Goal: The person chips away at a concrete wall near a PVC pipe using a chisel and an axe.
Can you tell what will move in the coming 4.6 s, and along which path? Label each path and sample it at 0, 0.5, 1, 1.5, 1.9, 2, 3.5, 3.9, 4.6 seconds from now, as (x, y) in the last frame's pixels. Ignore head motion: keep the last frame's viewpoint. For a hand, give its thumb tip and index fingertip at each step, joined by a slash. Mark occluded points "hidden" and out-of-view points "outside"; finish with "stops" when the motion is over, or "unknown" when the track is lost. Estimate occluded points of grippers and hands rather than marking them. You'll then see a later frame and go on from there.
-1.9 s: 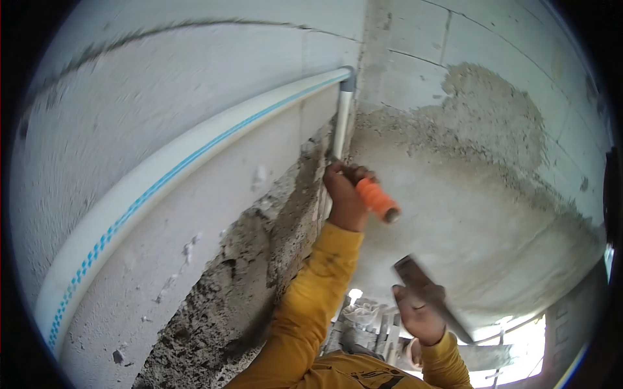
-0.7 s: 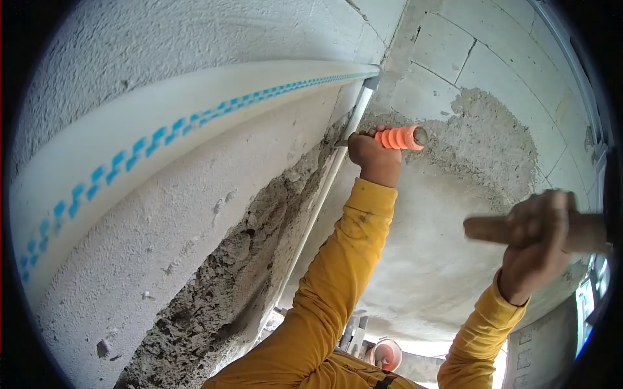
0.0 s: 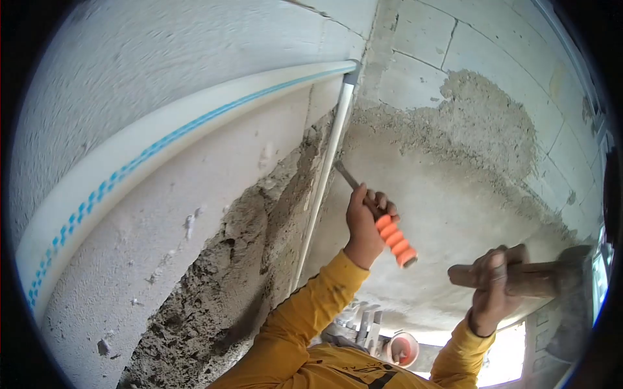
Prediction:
steel chisel with orange grip: (376, 212) (342, 214) (344, 210) (359, 201) (356, 184) (357, 185) (365, 178) (360, 179) (347, 185)
small axe with wooden handle: (540, 280) (447, 303) (403, 315) (412, 296) (421, 312) (409, 299) (450, 297) (396, 254) (381, 271)
left hand: (363, 184)/(370, 199) (342, 185)/(338, 199) (343, 181)/(342, 193) (360, 169)/(357, 183) (355, 152)/(351, 164) (355, 153)/(350, 165) (359, 145)/(359, 157) (355, 150)/(356, 163) (348, 157)/(349, 171)
right hand: (497, 252)/(498, 264) (413, 294)/(419, 302) (378, 292)/(382, 292) (381, 293)/(383, 286) (395, 283)/(404, 283) (387, 270)/(395, 271) (417, 260)/(425, 265) (398, 260)/(404, 265) (384, 275)/(395, 273)

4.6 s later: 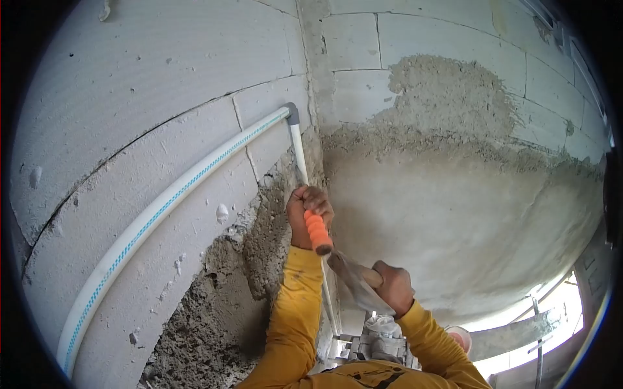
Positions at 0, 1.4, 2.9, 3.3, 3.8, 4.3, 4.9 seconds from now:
steel chisel with orange grip: (311, 212) (335, 194) (321, 216) (269, 268) (215, 370) (231, 356) (242, 351)
small axe with wooden handle: (362, 277) (399, 256) (424, 230) (395, 191) (367, 165) (330, 165) (326, 167)
left hand: (305, 188)/(307, 200) (320, 172)/(324, 183) (326, 192)/(326, 215) (277, 253)/(282, 276) (207, 356)/(222, 363) (218, 355)/(232, 365) (224, 358)/(234, 364)
right hand: (366, 280)/(376, 276) (383, 259)/(387, 258) (419, 246)/(418, 241) (392, 208)/(394, 196) (344, 181)/(354, 167) (315, 185)/(324, 170) (316, 186)/(332, 170)

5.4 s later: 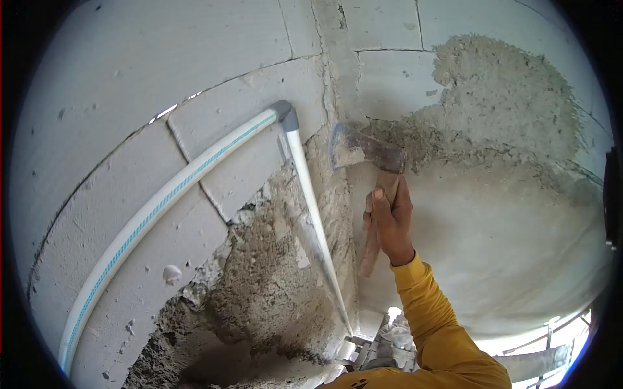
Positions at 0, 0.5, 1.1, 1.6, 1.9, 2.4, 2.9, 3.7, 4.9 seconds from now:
steel chisel with orange grip: (172, 372) (126, 312) (119, 296) (120, 304) (125, 309) (135, 321) (124, 309) (121, 302) (127, 300)
small axe with wooden handle: (384, 183) (365, 151) (370, 136) (345, 148) (347, 135) (367, 105) (376, 123) (338, 216) (319, 197)
white PVC pipe with blue stripe and grey elbow: (193, 173) (193, 173) (188, 180) (193, 182) (197, 180) (207, 181) (198, 179) (196, 190) (200, 184)
left hand: (181, 386)/outside (145, 290)/(105, 259) (121, 272)/(99, 263) (121, 284)/(99, 266) (124, 284)/(101, 263) (125, 293)/(101, 269) (123, 284)/(102, 264) (128, 293)/(111, 274) (127, 303)/(106, 271)
right hand: (378, 190)/(379, 181) (364, 161)/(364, 155) (364, 146)/(362, 142) (346, 152)/(346, 144) (345, 143)/(349, 135) (352, 117)/(351, 113) (370, 138)/(373, 126) (316, 229)/(336, 206) (304, 216)/(321, 194)

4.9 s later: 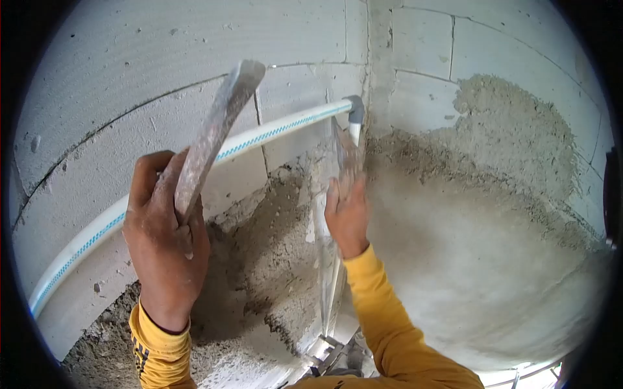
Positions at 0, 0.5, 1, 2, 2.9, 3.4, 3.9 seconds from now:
steel chisel with orange grip: (190, 190) (183, 179) (173, 157) (179, 161) (296, 302) hidden hidden
small axe with wooden handle: (349, 170) (349, 156) (396, 159) (382, 135) hidden hidden hidden
white PVC pipe with blue stripe and grey elbow: (258, 135) (254, 132) (260, 121) (275, 116) (288, 122) stops
left hand: (184, 196)/(187, 157) (191, 176)/(186, 152) (185, 163)/(177, 144) (195, 158)/(182, 139) (308, 304)/(309, 295) (315, 363)/(317, 361) (313, 356)/(314, 354)
right hand: (333, 182)/(351, 168) (332, 172)/(348, 158) (392, 160)/(392, 156) (380, 140)/(385, 131) (401, 353)/(404, 343) (404, 364)/(410, 358) (397, 368)/(403, 363)

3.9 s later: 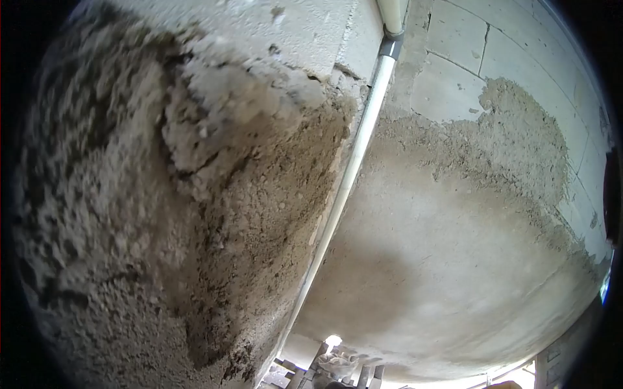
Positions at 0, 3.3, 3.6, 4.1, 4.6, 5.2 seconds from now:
small axe with wooden handle: hidden hidden (390, 315) (476, 222) (487, 197) (408, 127)
white PVC pipe with blue stripe and grey elbow: (389, 15) (389, 15) (389, 15) outside (336, 4) (391, 49)

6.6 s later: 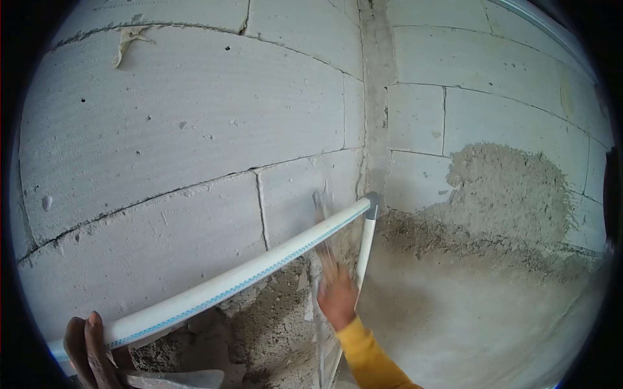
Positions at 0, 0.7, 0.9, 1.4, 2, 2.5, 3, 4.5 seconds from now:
steel chisel with orange grip: (151, 380) (139, 370) (141, 373) (143, 379) (139, 378) (136, 367) (110, 322) hidden
small axe with wooden handle: (326, 251) (321, 239) (326, 244) (332, 240) (322, 242) (324, 236) (350, 333) outside
white PVC pipe with blue stripe and grey elbow: (273, 261) (264, 253) (266, 256) (268, 258) (264, 257) (256, 247) (227, 214) (272, 252)
left hand: (111, 344)/(89, 314) (114, 341)/(87, 307) (112, 339)/(89, 306) (112, 347)/(91, 312) (113, 345)/(93, 312) (114, 336)/(91, 300) (103, 314)/(103, 273) (263, 227)/(262, 204)
right hand: (322, 278)/(337, 266) (320, 269)/(333, 256) (320, 269)/(335, 257) (323, 267)/(339, 253) (318, 271)/(332, 255) (321, 275)/(336, 262) (346, 352)/(358, 345) outside

